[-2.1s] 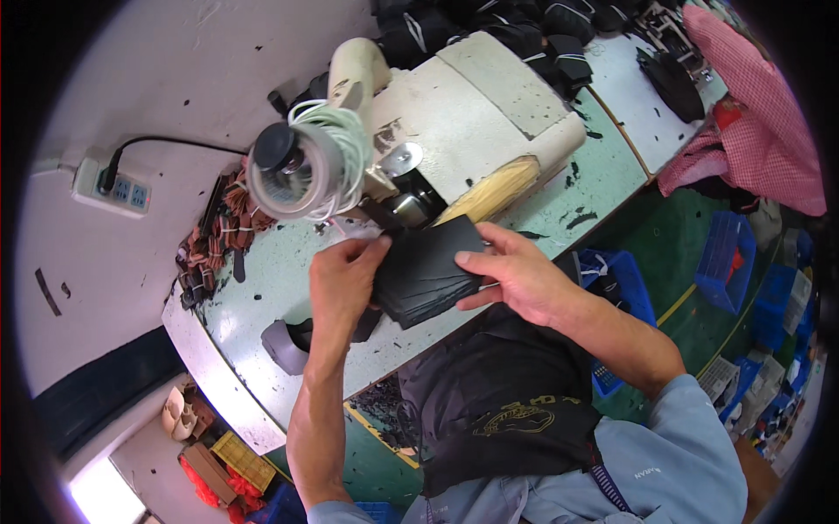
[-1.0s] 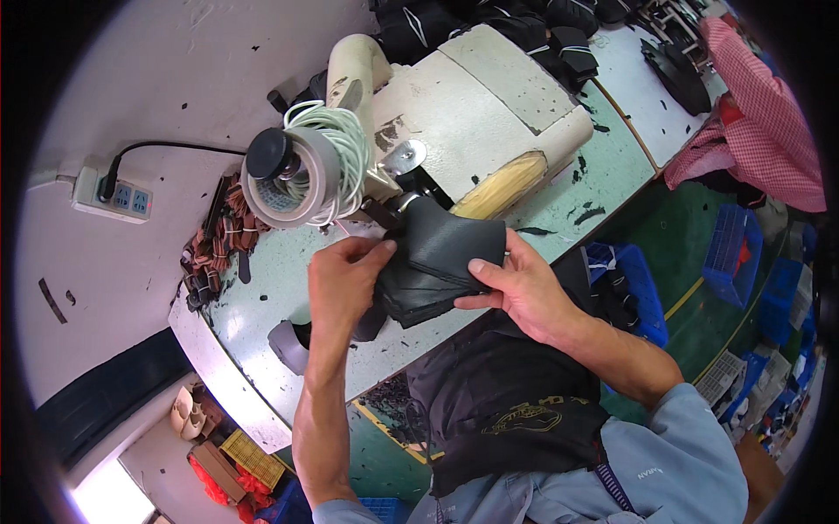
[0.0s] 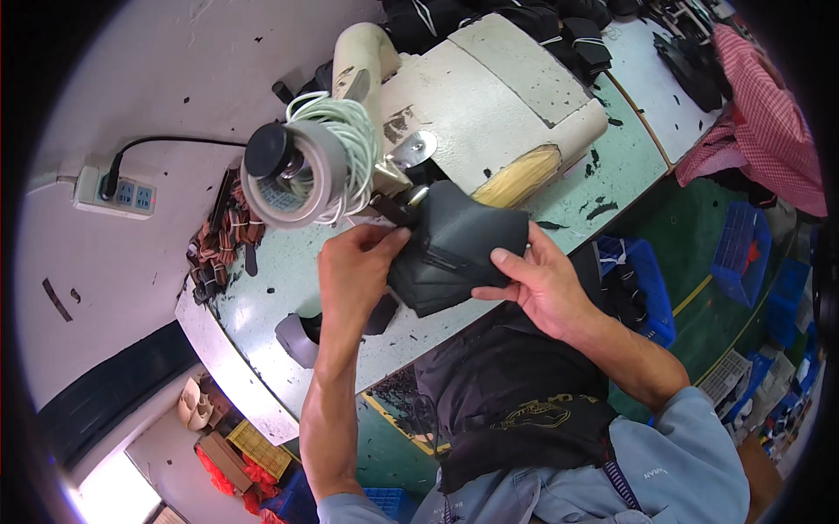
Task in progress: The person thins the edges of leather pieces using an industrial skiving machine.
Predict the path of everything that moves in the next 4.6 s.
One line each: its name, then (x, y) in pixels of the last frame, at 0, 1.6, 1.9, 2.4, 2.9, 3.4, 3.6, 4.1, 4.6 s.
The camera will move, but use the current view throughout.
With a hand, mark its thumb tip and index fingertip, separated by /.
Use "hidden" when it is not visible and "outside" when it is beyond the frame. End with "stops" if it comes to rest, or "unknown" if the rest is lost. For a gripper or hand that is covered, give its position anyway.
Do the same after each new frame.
stack of black leather pieces: (452, 246) (467, 229) (481, 223) (455, 339) (436, 319) (393, 305) (391, 302) stops
left hand: (397, 240)/(390, 237) (399, 245)/(386, 232) (414, 263)/(398, 244) (456, 344)/(407, 283) (419, 324)/(407, 282) (377, 261)/(382, 266) (377, 254)/(381, 264) (382, 259)/(384, 256) (383, 257)/(384, 256)
right hand: (498, 250)/(489, 221) (511, 241)/(502, 210) (516, 254)/(513, 214) (498, 350)/(499, 324) (443, 346)/(432, 294) (467, 227)/(456, 202) (467, 219)/(442, 178) (488, 217)/(469, 205) (488, 215)/(465, 207)

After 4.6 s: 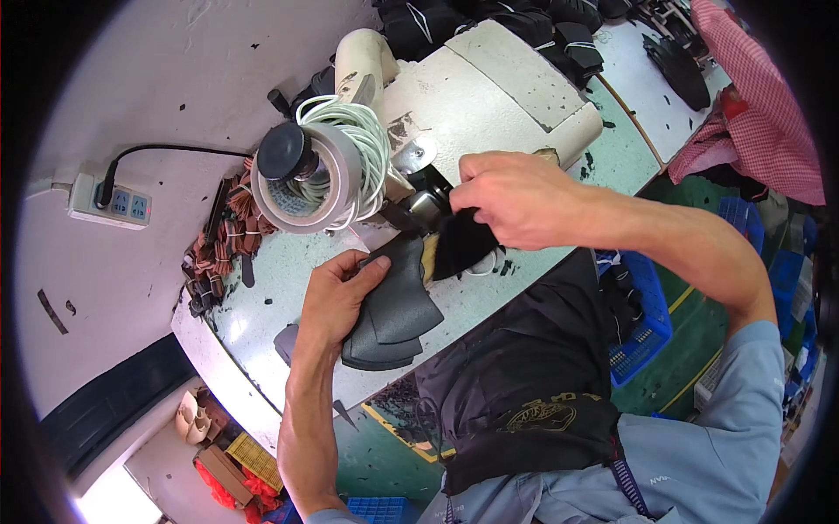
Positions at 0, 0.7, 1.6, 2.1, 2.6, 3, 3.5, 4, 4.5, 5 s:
stack of black leather pieces: (393, 304) (406, 304) (400, 306) (399, 308) (399, 307) (399, 307) (487, 234) (500, 244) (481, 325) (486, 414)
left hand: (387, 262)/(388, 261) (396, 258)/(399, 256) (399, 255)/(399, 254) (395, 258)/(393, 260) (396, 256)/(392, 255) (395, 260)/(390, 256) (397, 252)/(392, 250) (395, 245)/(391, 237) (491, 342)/(448, 297) (475, 409)/(465, 374)
right hand: (492, 219)/(469, 211) (480, 214)/(461, 204) (485, 212)/(457, 200) (497, 211)/(465, 203) (506, 213)/(468, 208) (507, 216)/(470, 213) (509, 210)/(471, 208) (518, 220)/(475, 213) (498, 336)/(464, 290) (519, 422)/(482, 392)

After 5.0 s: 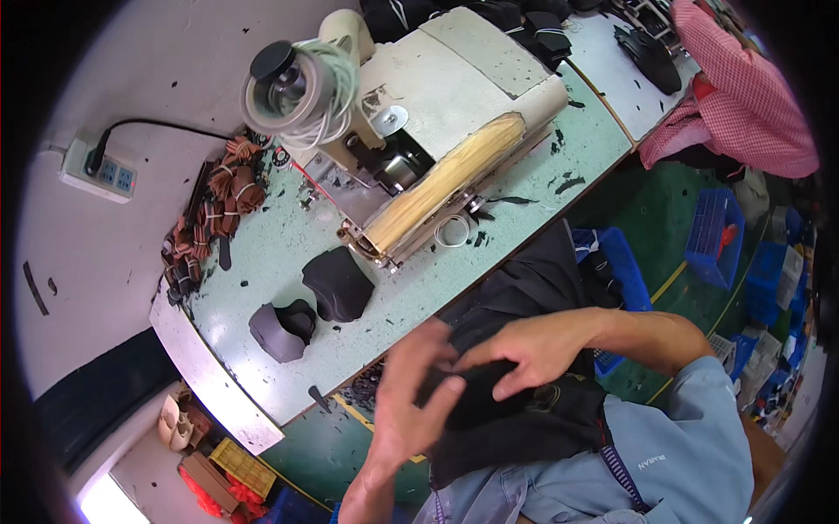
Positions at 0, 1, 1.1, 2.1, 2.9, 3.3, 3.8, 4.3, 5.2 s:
stack of black leather pieces: (465, 386) (358, 260) (359, 258) (374, 255) (366, 261) (373, 255) (373, 251) (356, 262) (372, 253)
left hand: (453, 380)/(440, 343) (353, 221)/(355, 223) (353, 221)/(354, 225) (370, 214)/(371, 211) (358, 225)/(358, 230) (368, 208)/(367, 209) (359, 208)/(356, 212) (347, 223)/(344, 227) (369, 215)/(370, 215)
right hand: (501, 394)/(459, 366) (430, 179)/(430, 168) (431, 184)/(427, 168) (449, 136)/(429, 106) (467, 125)/(460, 112) (441, 147)/(422, 114) (430, 183)/(418, 150) (449, 177)/(438, 143) (450, 137)/(433, 105)

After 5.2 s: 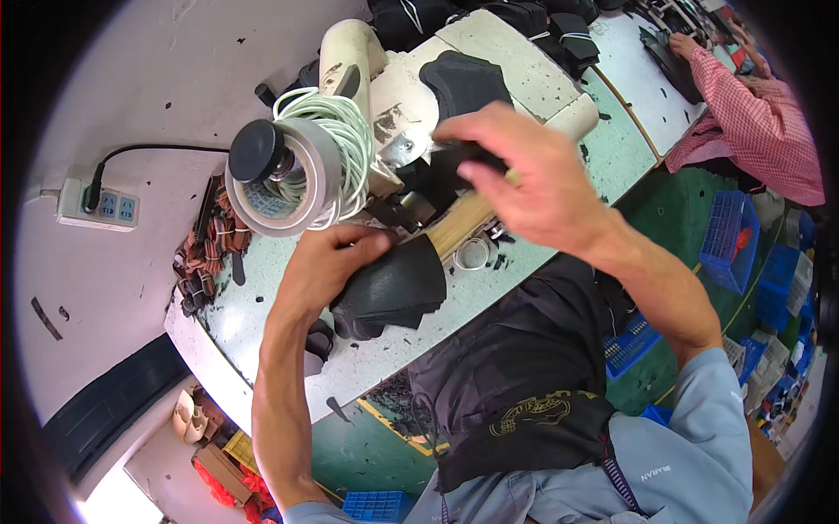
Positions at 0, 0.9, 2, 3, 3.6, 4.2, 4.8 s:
stack of black leather pieces: (393, 283) (383, 285) (475, 99) stops
stack of black leather pieces: (357, 329) (357, 329) (357, 329) (357, 329) (357, 329) (317, 328) (346, 397)
left hand: (390, 243)/(391, 240) (368, 252)/(367, 253) (380, 253)/(377, 254) (390, 220)/(382, 221) (355, 326)/(329, 322) (381, 307)/(350, 307) (392, 391)/(376, 369)
right hand: (479, 170)/(461, 136) (487, 192)/(478, 162) (518, 146)/(503, 118) (458, 204)/(442, 158) (465, 295)/(445, 289) (399, 309)/(394, 274) (416, 383)/(391, 335)

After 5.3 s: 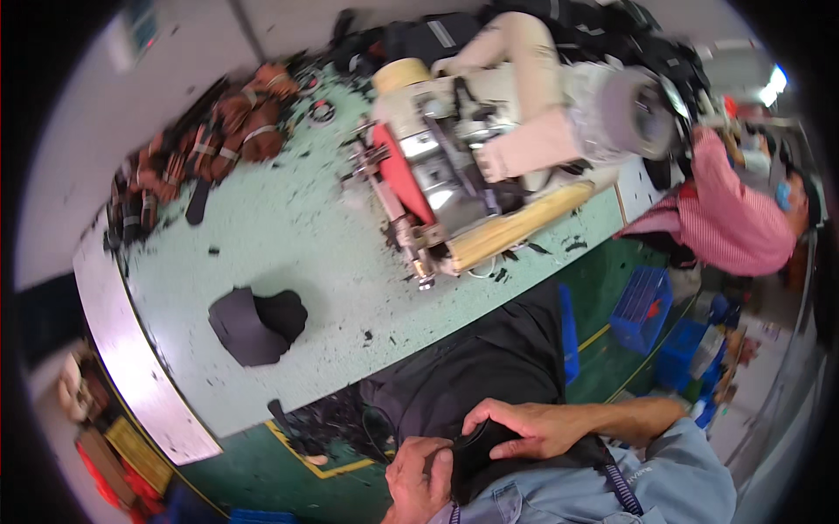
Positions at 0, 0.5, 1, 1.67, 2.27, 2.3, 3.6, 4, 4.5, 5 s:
stack of black leather pieces: (559, 131) (559, 131) (559, 131) (559, 131) (559, 131) (559, 131) (559, 131) (559, 131) (559, 131) (578, 122)
stack of black leather pieces: (475, 449) (603, 286) (596, 247) (613, 242) (601, 240) (598, 237) (617, 226) (666, 278) (627, 295) (550, 278)
left hand: (444, 452)/(442, 440) (450, 275)/(432, 262) (452, 219)/(425, 229) (455, 227)/(443, 220) (438, 223)/(424, 220) (435, 225)/(419, 221) (444, 227)/(429, 211) (511, 315)/(472, 247) (470, 303)/(447, 259) (425, 246)/(413, 244)
right hand: (494, 454)/(469, 423) (520, 294)/(500, 272) (526, 245)/(505, 237) (529, 259)/(517, 237) (529, 258)/(517, 237) (530, 257)/(519, 237) (545, 253)/(535, 228) (551, 327)/(556, 318) (502, 333)/(479, 294) (557, 170)/(562, 144)

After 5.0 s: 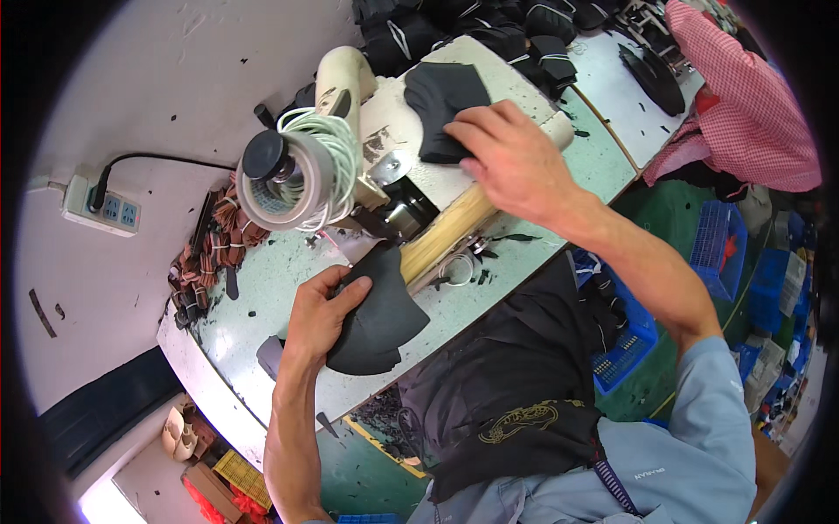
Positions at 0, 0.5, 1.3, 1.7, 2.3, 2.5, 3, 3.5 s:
stack of black leather pieces: (376, 314) (382, 314) (374, 309) (377, 308) (443, 256) (457, 254) (441, 265) (438, 255)
left hand: (367, 281)/(367, 278) (381, 270)/(381, 265) (372, 269)/(370, 265) (370, 272)/(366, 267) (379, 269)/(378, 262) (374, 267)/(369, 262) (376, 263)/(374, 258) (380, 271)/(376, 265)
right hand: (467, 162)/(454, 135) (440, 229)/(412, 194) (460, 228)/(439, 226) (466, 228)/(441, 216) (461, 222)/(435, 213) (471, 219)/(443, 214) (461, 224)/(420, 212) (463, 233)/(431, 222)

